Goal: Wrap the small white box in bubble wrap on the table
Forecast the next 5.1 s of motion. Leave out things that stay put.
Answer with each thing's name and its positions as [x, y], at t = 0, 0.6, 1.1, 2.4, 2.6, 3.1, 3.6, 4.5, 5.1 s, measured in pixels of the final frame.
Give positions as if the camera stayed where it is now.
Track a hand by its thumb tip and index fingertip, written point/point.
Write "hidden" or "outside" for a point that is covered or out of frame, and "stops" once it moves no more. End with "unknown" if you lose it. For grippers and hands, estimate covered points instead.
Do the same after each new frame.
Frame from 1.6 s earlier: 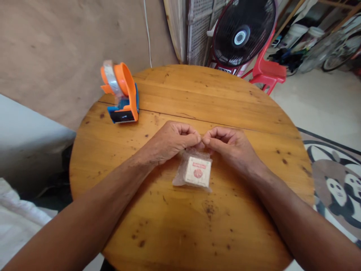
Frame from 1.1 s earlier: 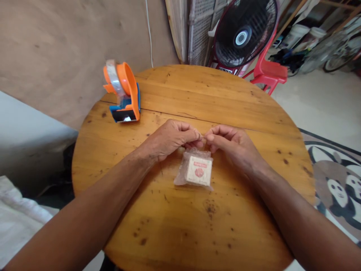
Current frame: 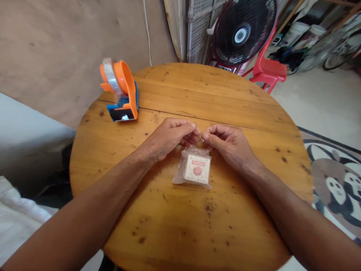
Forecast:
left hand: [200, 128]/[201, 137] [200, 130]/[200, 139] [195, 122]/[198, 132] [198, 139]/[196, 142] [195, 139]/[196, 142] [195, 139]/[195, 141] [193, 136]/[197, 137] [194, 135]/[195, 139] [196, 141]/[196, 144]
right hand: [202, 135]/[205, 141] [202, 134]/[207, 140] [210, 128]/[203, 138] [204, 133]/[203, 141] [201, 137]/[204, 142] [200, 136]/[202, 140] [201, 134]/[204, 140] [203, 135]/[202, 141] [207, 132]/[203, 140]

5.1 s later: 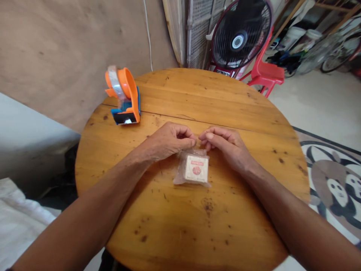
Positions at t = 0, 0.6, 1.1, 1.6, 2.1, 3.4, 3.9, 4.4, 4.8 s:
small white box with red logo: [196, 169] [196, 169] [196, 169] [196, 169] [200, 177] [199, 204] hidden hidden hidden
sheet of bubble wrap: [192, 166] [192, 166] [192, 167] [193, 166] [200, 171] [206, 176] [215, 167] [219, 175] [220, 180]
left hand: [195, 143]/[195, 145] [194, 142]/[196, 141] [195, 141]/[194, 142] [191, 135]/[191, 138] [195, 184]/[203, 177] [205, 207]/[205, 187] [226, 206]/[227, 194] [248, 240]/[249, 208] [246, 243]/[248, 193]
right hand: [205, 135]/[202, 142] [200, 138]/[203, 142] [197, 139]/[200, 143] [201, 138]/[204, 142] [210, 134]/[211, 140] [231, 119]/[227, 129] [234, 119]/[228, 129] [240, 118]/[234, 125] [252, 203]/[230, 204]

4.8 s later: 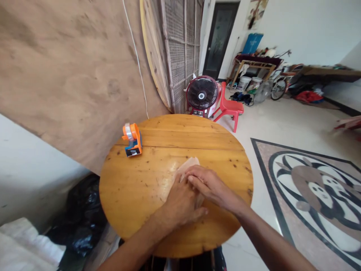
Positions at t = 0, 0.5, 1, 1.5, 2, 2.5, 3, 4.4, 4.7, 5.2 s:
sheet of bubble wrap: [189, 178] [187, 186] [180, 187] [179, 184] [179, 180] [180, 174] [179, 174] [182, 189] stops
left hand: [207, 213]/[206, 184] [177, 186]/[179, 181] [156, 184]/[160, 182] [171, 165]/[167, 173] [163, 162]/[161, 168] [165, 161]/[167, 161] [172, 173]/[178, 169] [171, 180]/[180, 170] [170, 180]/[181, 169] [170, 185]/[183, 175]
right hand: [193, 177]/[188, 182] [195, 195]/[195, 177] [195, 189]/[197, 170] [194, 181]/[194, 168] [192, 179]/[195, 164] [193, 172]/[196, 160] [196, 169]/[195, 163] [190, 167]/[191, 165] [188, 169]/[185, 165] [193, 173]/[187, 168]

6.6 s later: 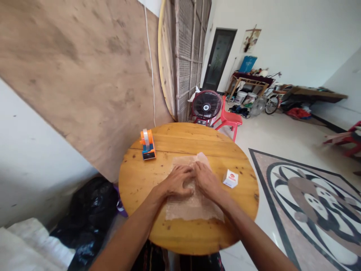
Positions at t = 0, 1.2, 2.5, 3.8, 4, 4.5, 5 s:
left hand: [192, 191]/[196, 175] [198, 182]/[195, 168] [196, 174]/[200, 166] [194, 176]/[188, 159] [191, 170]/[186, 158] [192, 182]/[187, 166] [189, 186]/[185, 166]
right hand: [196, 174]/[192, 167] [203, 169]/[205, 165] [210, 177]/[206, 170] [196, 169]/[198, 160] [196, 169]/[199, 160] [197, 169]/[200, 160] [200, 170]/[200, 161]

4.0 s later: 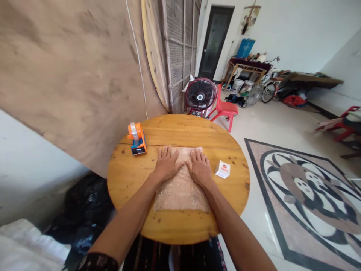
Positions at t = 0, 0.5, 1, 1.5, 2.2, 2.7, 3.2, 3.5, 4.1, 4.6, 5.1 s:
small white box with red logo: [223, 170] [223, 170] [223, 170] [223, 170] [223, 170] [223, 170] [223, 170] [220, 171] [169, 196] [193, 179] [183, 182]
left hand: [183, 163]/[178, 151] [184, 175]/[179, 159] [181, 179]/[177, 160] [188, 177]/[184, 160] [183, 179]/[181, 162] [188, 185]/[188, 167] [190, 193]/[189, 169] [189, 192]/[188, 170] unknown
right hand: [188, 162]/[192, 152] [189, 162]/[192, 152] [192, 162]/[192, 153] [192, 163]/[193, 153] [191, 169]/[191, 159] [191, 169]/[191, 158] [199, 173]/[197, 163] [219, 170]/[219, 158] [174, 193]/[165, 179] [185, 177]/[188, 178] [177, 176]/[175, 176]

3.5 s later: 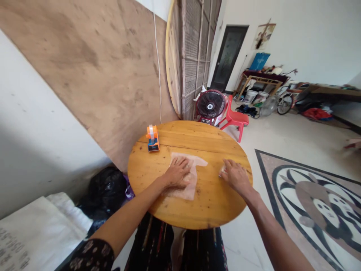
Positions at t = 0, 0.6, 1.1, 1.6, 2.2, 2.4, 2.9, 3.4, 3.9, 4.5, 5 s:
small white box with red logo: [223, 172] [178, 179] [197, 174] [189, 175] [192, 168] [194, 171] [199, 169] [191, 167] [189, 167] stops
right hand: [222, 172]/[222, 161] [181, 175]/[175, 167] [191, 171]/[193, 173] [184, 169]/[182, 170] [189, 161]/[189, 163] [191, 163]/[191, 164] [194, 172]/[196, 165] [189, 172]/[186, 161] [189, 172]/[186, 161] [188, 173]/[186, 161] [187, 174]/[184, 165]

